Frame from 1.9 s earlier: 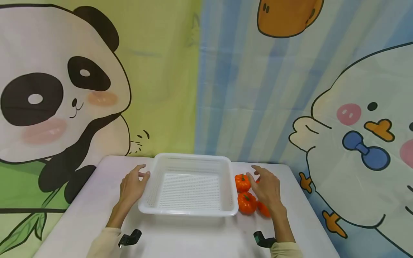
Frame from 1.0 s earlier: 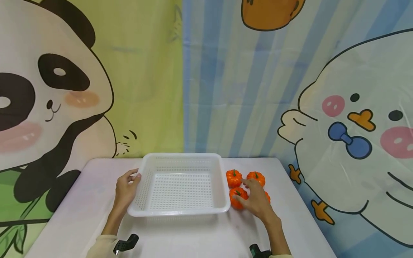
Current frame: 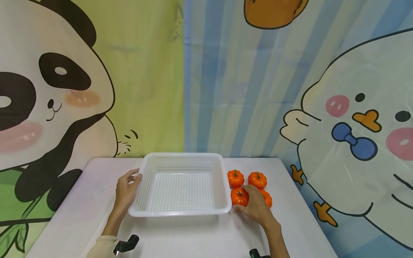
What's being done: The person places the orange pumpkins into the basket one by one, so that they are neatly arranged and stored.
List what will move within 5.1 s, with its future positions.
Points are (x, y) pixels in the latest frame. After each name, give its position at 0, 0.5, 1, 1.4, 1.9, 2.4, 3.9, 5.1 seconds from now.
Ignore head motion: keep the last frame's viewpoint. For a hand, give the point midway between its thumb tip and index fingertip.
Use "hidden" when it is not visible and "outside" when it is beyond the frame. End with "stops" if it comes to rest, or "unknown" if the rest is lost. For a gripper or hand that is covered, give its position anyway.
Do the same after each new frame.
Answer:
small orange pumpkin: (239, 197) (240, 198) (241, 196) (242, 196) (243, 195) (245, 193) (245, 182) (241, 178)
right hand: (237, 198) (237, 198) (238, 196) (239, 196) (241, 195) (242, 191) (241, 181) (236, 177)

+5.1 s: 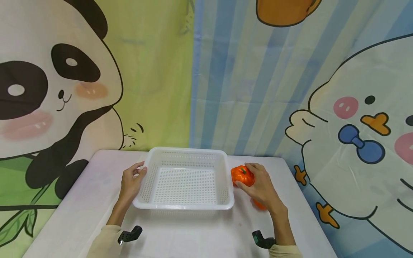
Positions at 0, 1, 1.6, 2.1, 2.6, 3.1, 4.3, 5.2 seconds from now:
small orange pumpkin: (244, 176) (235, 175) (228, 175) (225, 176) (220, 175) (214, 176) (203, 176) (188, 176)
right hand: (239, 175) (231, 174) (225, 173) (222, 174) (216, 174) (210, 176) (199, 176) (184, 176)

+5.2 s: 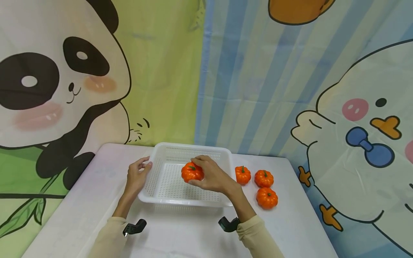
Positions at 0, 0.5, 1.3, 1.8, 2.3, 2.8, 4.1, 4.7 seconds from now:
small orange pumpkin: (192, 173) (187, 175) (176, 177) (172, 180) (168, 183) (166, 188) stops
right hand: (189, 172) (183, 174) (172, 178) (168, 180) (164, 184) (162, 189) (160, 187) (176, 169)

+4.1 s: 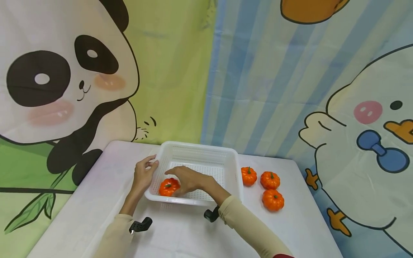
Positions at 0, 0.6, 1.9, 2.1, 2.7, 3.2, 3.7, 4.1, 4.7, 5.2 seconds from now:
right hand: (166, 186) (182, 168) (241, 159) (249, 164) (264, 177) (271, 187) (271, 195) stops

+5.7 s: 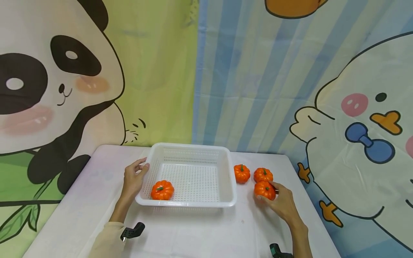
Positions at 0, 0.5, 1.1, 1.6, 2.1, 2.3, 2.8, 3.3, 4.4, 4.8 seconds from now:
small orange pumpkin: (265, 191) (264, 189) (262, 184) (261, 181) (259, 179) (257, 177) (253, 174) (248, 170) (230, 165) (225, 163)
right hand: (263, 190) (263, 188) (260, 182) (258, 180) (255, 177) (254, 176) (250, 173) (246, 169) (227, 164) (222, 162)

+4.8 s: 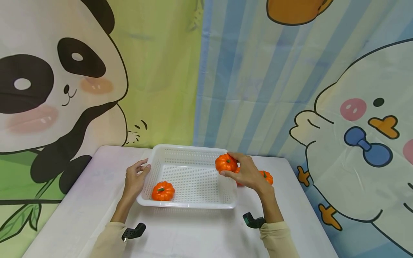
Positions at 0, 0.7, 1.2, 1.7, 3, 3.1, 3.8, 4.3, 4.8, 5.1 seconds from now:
small orange pumpkin: (226, 164) (215, 163) (206, 164) (193, 166) (176, 169) (175, 170) (172, 174) stops
right hand: (223, 164) (211, 163) (202, 165) (189, 166) (172, 170) (172, 171) (169, 174) (167, 176) (167, 176) (169, 173)

